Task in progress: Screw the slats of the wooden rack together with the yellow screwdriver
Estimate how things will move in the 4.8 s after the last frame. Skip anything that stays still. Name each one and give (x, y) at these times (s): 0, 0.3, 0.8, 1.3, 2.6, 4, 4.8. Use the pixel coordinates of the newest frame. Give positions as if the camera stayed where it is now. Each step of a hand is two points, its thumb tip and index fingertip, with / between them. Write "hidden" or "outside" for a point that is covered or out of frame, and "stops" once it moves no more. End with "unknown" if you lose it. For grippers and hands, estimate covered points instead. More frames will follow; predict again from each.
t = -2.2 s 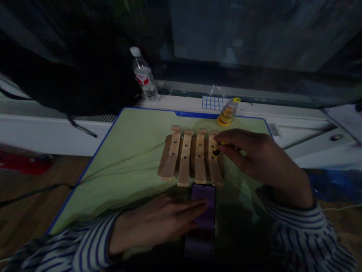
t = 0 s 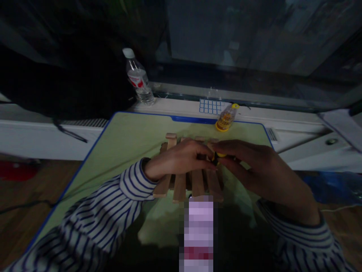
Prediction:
right hand: (225, 163)/(212, 151) (222, 164)/(221, 156) (219, 166)/(215, 152) (223, 162)/(212, 151) (221, 167)/(212, 155) (221, 169)/(207, 154) (220, 169)/(209, 155)

